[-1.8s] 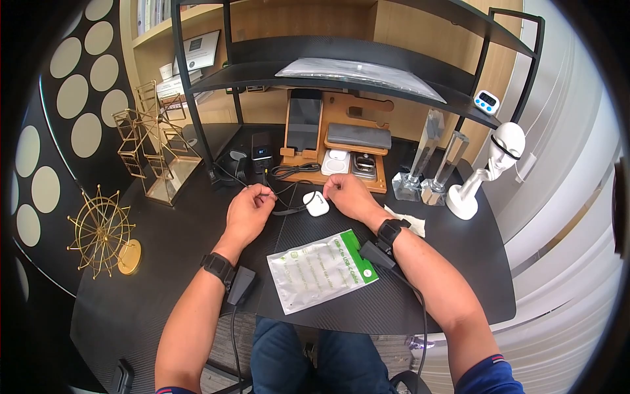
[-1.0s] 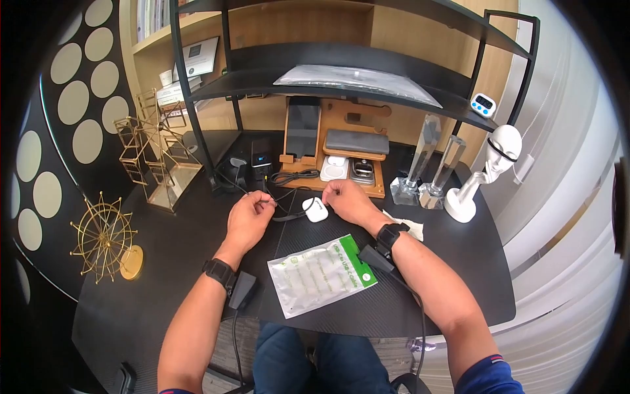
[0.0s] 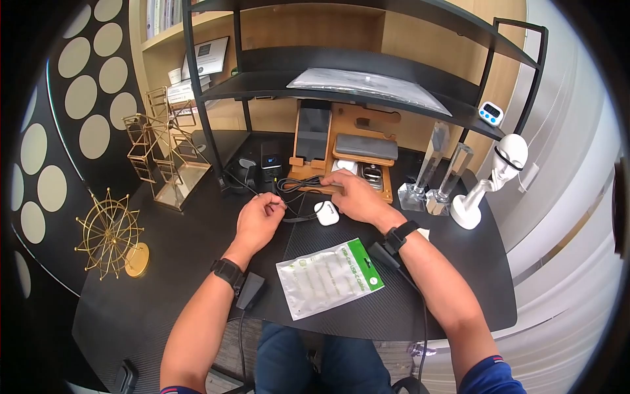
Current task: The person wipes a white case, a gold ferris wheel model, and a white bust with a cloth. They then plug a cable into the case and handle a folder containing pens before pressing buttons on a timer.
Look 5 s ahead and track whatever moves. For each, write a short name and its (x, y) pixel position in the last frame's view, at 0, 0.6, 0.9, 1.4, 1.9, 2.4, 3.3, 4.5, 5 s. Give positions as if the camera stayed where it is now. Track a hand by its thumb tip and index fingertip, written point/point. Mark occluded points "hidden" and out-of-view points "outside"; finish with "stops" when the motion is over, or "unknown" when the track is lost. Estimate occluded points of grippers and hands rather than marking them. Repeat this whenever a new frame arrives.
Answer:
right hand: (336, 199)/(325, 185) (334, 200)/(322, 190) (340, 202)/(324, 198) (336, 192)/(325, 186) (342, 200)/(328, 186) (335, 189)/(323, 178) (361, 210)/(362, 208) (346, 220)/(349, 218) (353, 218)/(354, 213)

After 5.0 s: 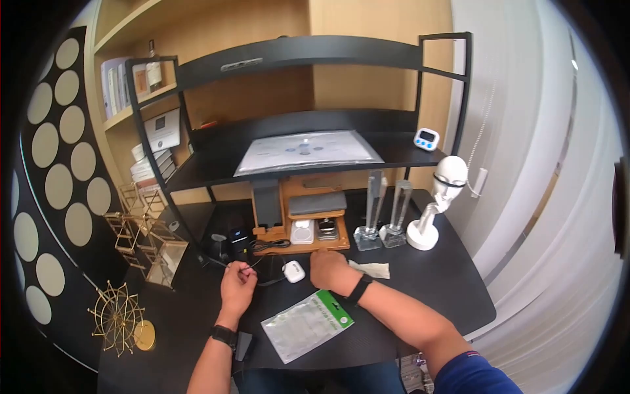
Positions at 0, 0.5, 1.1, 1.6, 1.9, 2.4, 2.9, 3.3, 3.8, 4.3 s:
clear plastic folder with paper and pens: (306, 152) (306, 152) (306, 152) (306, 152) (306, 152) (306, 152) (306, 152) (306, 152) (302, 160) (283, 130)
right hand: (317, 269)/(318, 264) (317, 267)/(320, 261) (315, 266)/(318, 261) (316, 266)/(319, 262) (316, 266)/(319, 262) (316, 267)/(318, 262) (316, 268)/(318, 262) (305, 203)/(308, 199) (309, 179)/(308, 169) (341, 140)/(336, 129)

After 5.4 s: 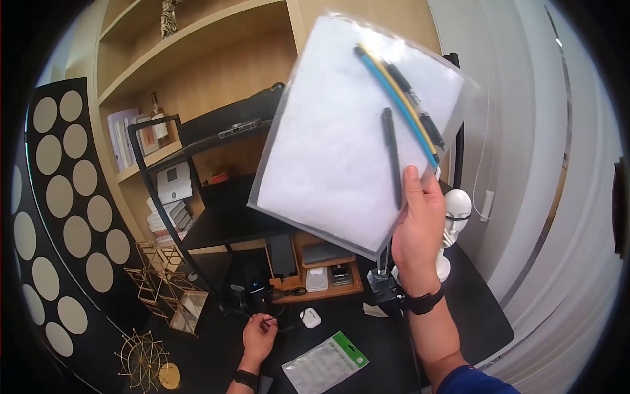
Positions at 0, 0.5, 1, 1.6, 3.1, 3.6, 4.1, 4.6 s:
clear plastic folder with paper and pens: (356, 133) (323, 151) (301, 180) (312, 180) (311, 223) (297, 216) (295, 213) (293, 210)
right hand: (416, 171)/(404, 157) (385, 176)/(371, 166) (362, 187)/(350, 181) (376, 181)/(363, 176) (333, 236)/(323, 229) (318, 239)/(309, 220) (312, 236)/(318, 233) (319, 236)/(316, 227)

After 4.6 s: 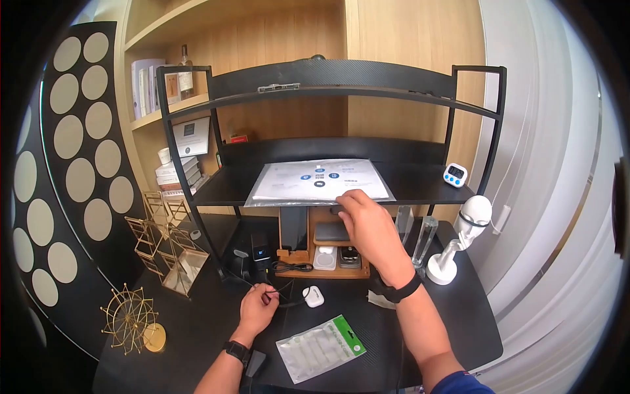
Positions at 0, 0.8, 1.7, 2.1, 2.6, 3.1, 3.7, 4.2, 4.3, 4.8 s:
right hand: (346, 213)/(344, 203) (352, 215)/(355, 197) (350, 216)/(352, 196) (348, 215)/(349, 191) (326, 256)/(328, 248) (320, 294)/(330, 290) (336, 311)/(347, 311) stops

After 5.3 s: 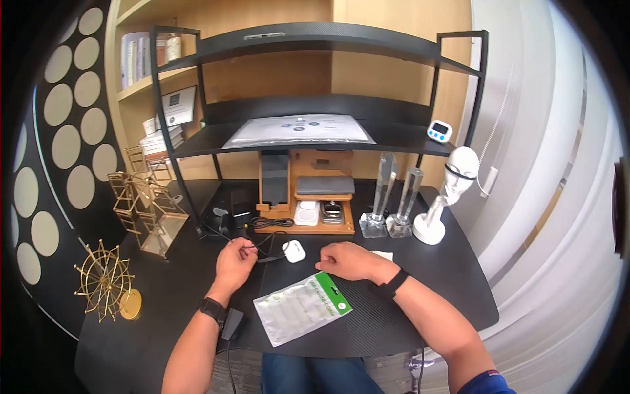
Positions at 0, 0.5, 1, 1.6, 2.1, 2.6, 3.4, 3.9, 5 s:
small beige cloth: (384, 256) (384, 256) (384, 256) (384, 256) (384, 256) (384, 256) (375, 256) (441, 209) (458, 202)
right hand: (317, 268)/(330, 266) (317, 267)/(331, 266) (318, 268)/(329, 267) (317, 269)/(328, 266) (316, 294)/(322, 269) (318, 289)/(328, 278) (393, 263)/(391, 257) (452, 205)/(454, 200) (466, 206)/(466, 195)

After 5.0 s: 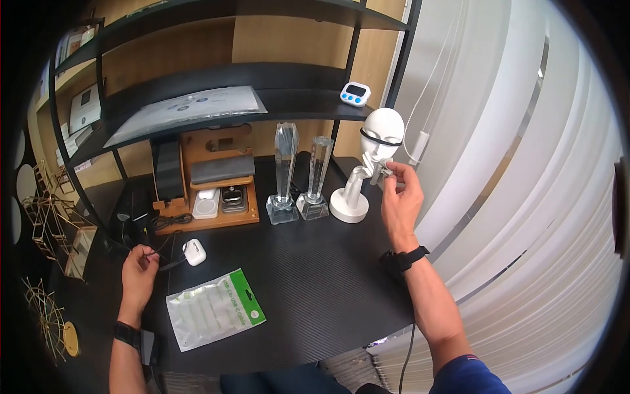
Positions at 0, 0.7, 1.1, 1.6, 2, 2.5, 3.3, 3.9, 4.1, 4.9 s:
small beige cloth: (380, 172) (376, 180) (352, 188) (345, 188) (352, 186) (356, 184) (367, 196) (363, 201) (369, 192) (365, 202)
right hand: (391, 177)/(390, 164) (383, 180)/(382, 169) (365, 190)/(360, 179) (354, 199)/(348, 180) (365, 189)/(361, 176) (370, 186)/(366, 177) (361, 199)/(365, 184) (360, 206)/(361, 188) (365, 197)/(367, 178) (360, 207)/(358, 192)

